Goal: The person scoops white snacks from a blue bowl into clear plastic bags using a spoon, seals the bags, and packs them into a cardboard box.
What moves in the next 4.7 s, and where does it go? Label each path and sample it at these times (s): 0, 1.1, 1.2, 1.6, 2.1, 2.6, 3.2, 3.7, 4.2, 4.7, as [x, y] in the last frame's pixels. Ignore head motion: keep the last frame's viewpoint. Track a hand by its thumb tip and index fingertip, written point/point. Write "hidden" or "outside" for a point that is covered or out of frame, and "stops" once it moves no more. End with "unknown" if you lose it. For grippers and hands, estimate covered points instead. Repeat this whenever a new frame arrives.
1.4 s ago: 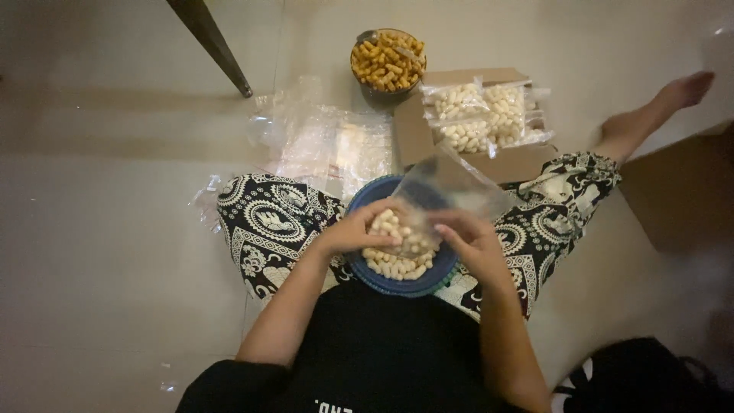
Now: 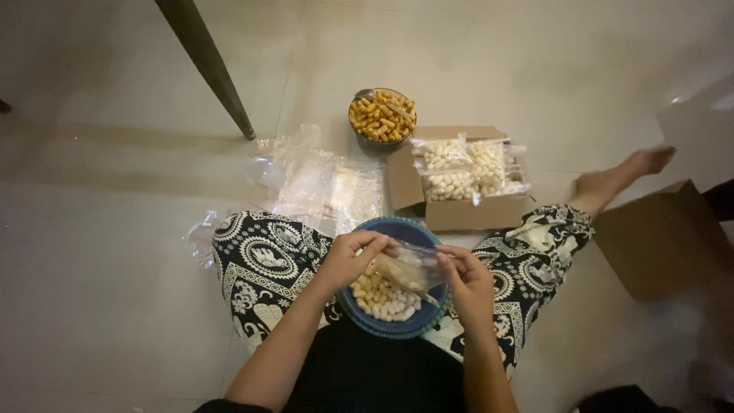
clear bag of white snacks: [406, 267] [406, 271] [406, 272] [412, 276] [408, 265] [411, 264] [416, 267] [400, 249] [401, 237] [402, 247]
left hand: [386, 239]/[395, 245] [396, 269]/[400, 256] [392, 271]/[398, 259] [393, 269]/[398, 265] [397, 229]/[407, 242] [390, 229]/[403, 249] [404, 286]/[404, 276] [398, 245]/[395, 242] [384, 246]/[384, 233] [386, 258]/[383, 233]
right hand: [440, 256]/[436, 250] [412, 300]/[420, 299] [421, 293]/[425, 293] [474, 295]/[457, 272] [444, 249]/[431, 254] [450, 245]/[434, 245] [463, 233]/[457, 221] [414, 273]/[400, 254] [403, 274]/[392, 249] [432, 265]/[432, 230]

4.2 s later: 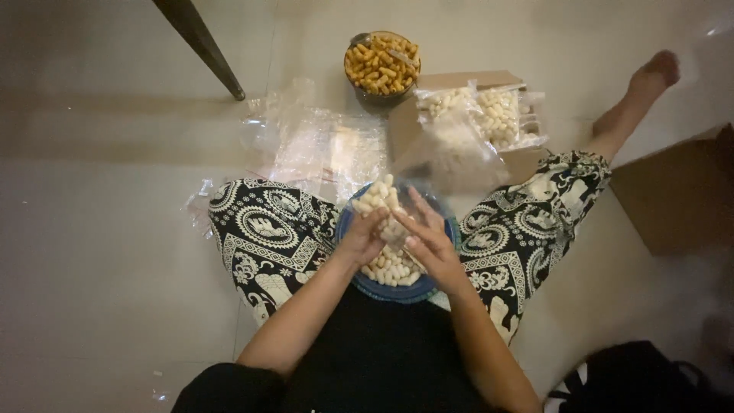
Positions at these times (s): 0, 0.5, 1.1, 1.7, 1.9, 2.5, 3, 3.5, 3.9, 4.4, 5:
clear bag of white snacks: [404, 197] [406, 207] [421, 201] [413, 223] [414, 228] [405, 231] [407, 240] [420, 205] [422, 207] [421, 206] [415, 219]
left hand: [386, 207]/[386, 193] [388, 220]/[385, 193] [373, 211]/[364, 171] [405, 240]/[389, 164] [409, 240]/[424, 228] [394, 221]/[412, 200] [397, 239]/[415, 201] [396, 222]/[406, 189] [395, 222]/[402, 200] [396, 222]/[397, 201] [395, 202]/[394, 202]
right hand: [405, 238]/[394, 211] [437, 227]/[437, 189] [456, 227]/[445, 189] [451, 201]/[449, 174] [453, 202]/[453, 172] [416, 249]/[413, 222] [433, 231]/[437, 204] [441, 231]/[457, 192] [447, 224]/[450, 199] [449, 223]/[452, 201] [456, 221]/[452, 217]

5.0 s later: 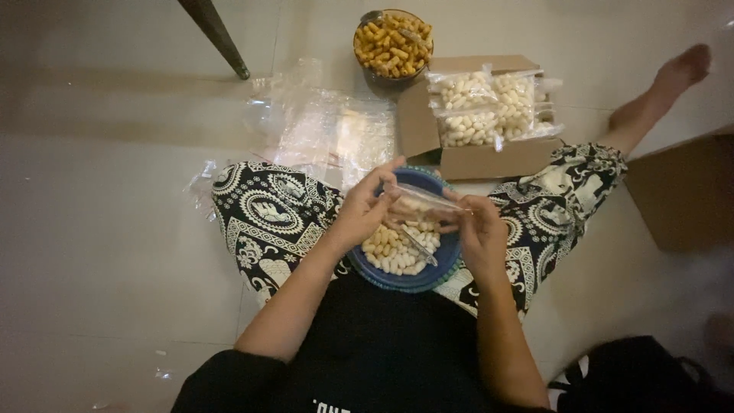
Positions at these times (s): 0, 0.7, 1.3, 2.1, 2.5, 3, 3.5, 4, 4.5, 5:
clear bag of white snacks: [422, 206] [427, 190] [426, 186] [411, 213] [410, 211] [420, 188] [426, 176] [428, 180] [413, 229] [408, 226]
left hand: [401, 188]/[400, 188] [407, 218]/[409, 207] [405, 208]/[407, 200] [390, 200]/[386, 192] [393, 215]/[396, 196] [398, 201]/[389, 205] [405, 194]/[391, 202] [403, 200]/[388, 185] [384, 210]/[400, 198] [403, 222]/[402, 192]
right hand: [464, 208]/[460, 204] [446, 218]/[442, 207] [446, 211]/[444, 221] [437, 211]/[433, 202] [432, 222]/[435, 209] [438, 208]/[442, 219] [438, 205]/[448, 219] [448, 210]/[470, 209] [452, 222]/[465, 206] [446, 214]/[442, 200]

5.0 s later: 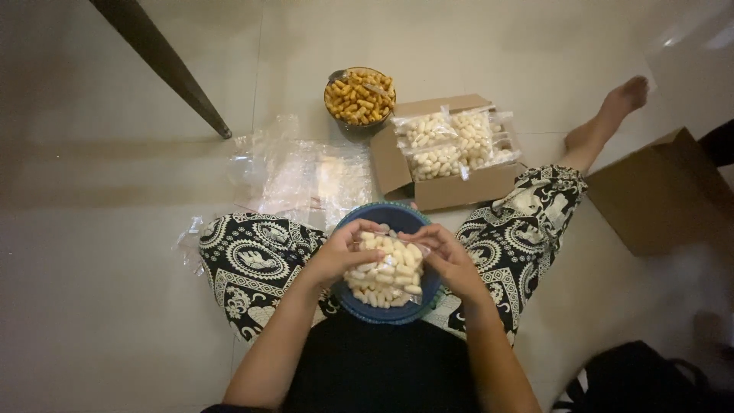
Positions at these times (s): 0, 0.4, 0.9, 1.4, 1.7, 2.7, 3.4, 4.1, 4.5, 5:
clear bag of white snacks: [388, 262] [391, 248] [400, 245] [417, 229] [445, 202] [517, 128] [526, 125] [533, 100] stops
cardboard box of snack packets: [447, 153] [447, 153] [447, 153] [447, 153] [447, 153] [447, 153] [447, 153] [465, 153] [467, 147] [483, 126]
left hand: [382, 258]/[380, 230] [387, 252]/[380, 220] [397, 252]/[384, 223] [414, 235]/[399, 212] [432, 209]/[418, 190] [512, 150]/[512, 129] [523, 151]/[518, 134] [427, 149]/[405, 127] [419, 130]/[419, 149] [440, 95]/[430, 119]
right hand: [421, 247]/[417, 234] [400, 273]/[401, 242] [408, 247]/[415, 235] [428, 234]/[438, 207] [462, 208]/[468, 198] [507, 153]/[518, 169] [528, 146]/[525, 144] [542, 161]/[530, 163] [536, 158]/[521, 169] [540, 151]/[532, 160]

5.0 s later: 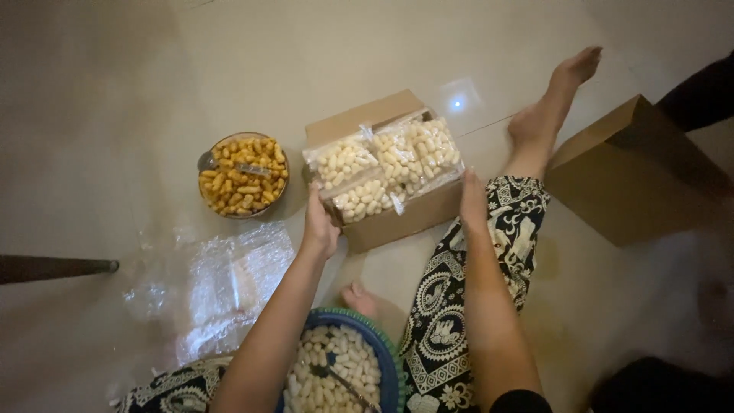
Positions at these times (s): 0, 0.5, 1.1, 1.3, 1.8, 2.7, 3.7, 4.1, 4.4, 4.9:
cardboard box of snack packets: [388, 172] [377, 169] [374, 171] [367, 142] stops
empty brown cardboard box: [637, 170] [637, 170] [637, 170] [637, 170] [640, 184] [420, 229] [396, 229] [398, 232] [395, 237] [371, 235]
left hand: [312, 167]/[321, 177] [307, 173]/[298, 176] [326, 195]/[297, 183] [416, 210]/[391, 180] [576, 209]/[564, 169] [360, 286]/[352, 241] [360, 279]/[348, 240] [366, 276]/[357, 241] [354, 278]/[348, 244] [260, 347]/[257, 322]
right hand: [470, 170]/[466, 171] [458, 174]/[455, 175] [462, 174]/[456, 173] [520, 181]/[521, 177] [663, 216]/[692, 200] [458, 252]/[448, 256] [422, 237]/[426, 233] [433, 228]/[437, 237] [416, 236]/[419, 235] [369, 307]/[372, 302]

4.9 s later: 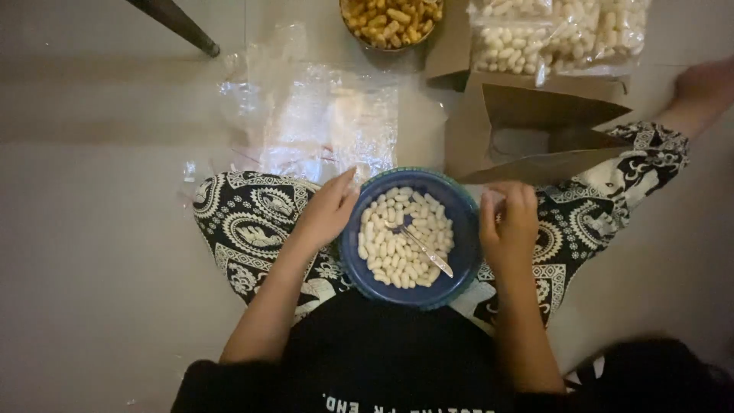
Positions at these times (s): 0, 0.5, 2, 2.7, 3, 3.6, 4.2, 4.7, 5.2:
empty clear plastic bag: hidden hidden [371, 177] [400, 156] [402, 159] [407, 182] [412, 194] [399, 187] [410, 207]
left hand: [358, 191]/[355, 170] [341, 175]/[339, 184] [333, 171]/[358, 137] [412, 194]/[398, 181] [423, 202]/[403, 182] [388, 183]/[390, 175] [391, 189]/[402, 189] [386, 186]/[392, 165] [392, 197]/[410, 186]
right hand: [483, 194]/[486, 191] [461, 214]/[467, 211] [413, 179]/[436, 127] [408, 205]/[402, 197] [410, 207]/[400, 177] [441, 183]/[434, 171] [439, 177]/[425, 177] [424, 175]/[417, 169] [419, 207]/[417, 177]

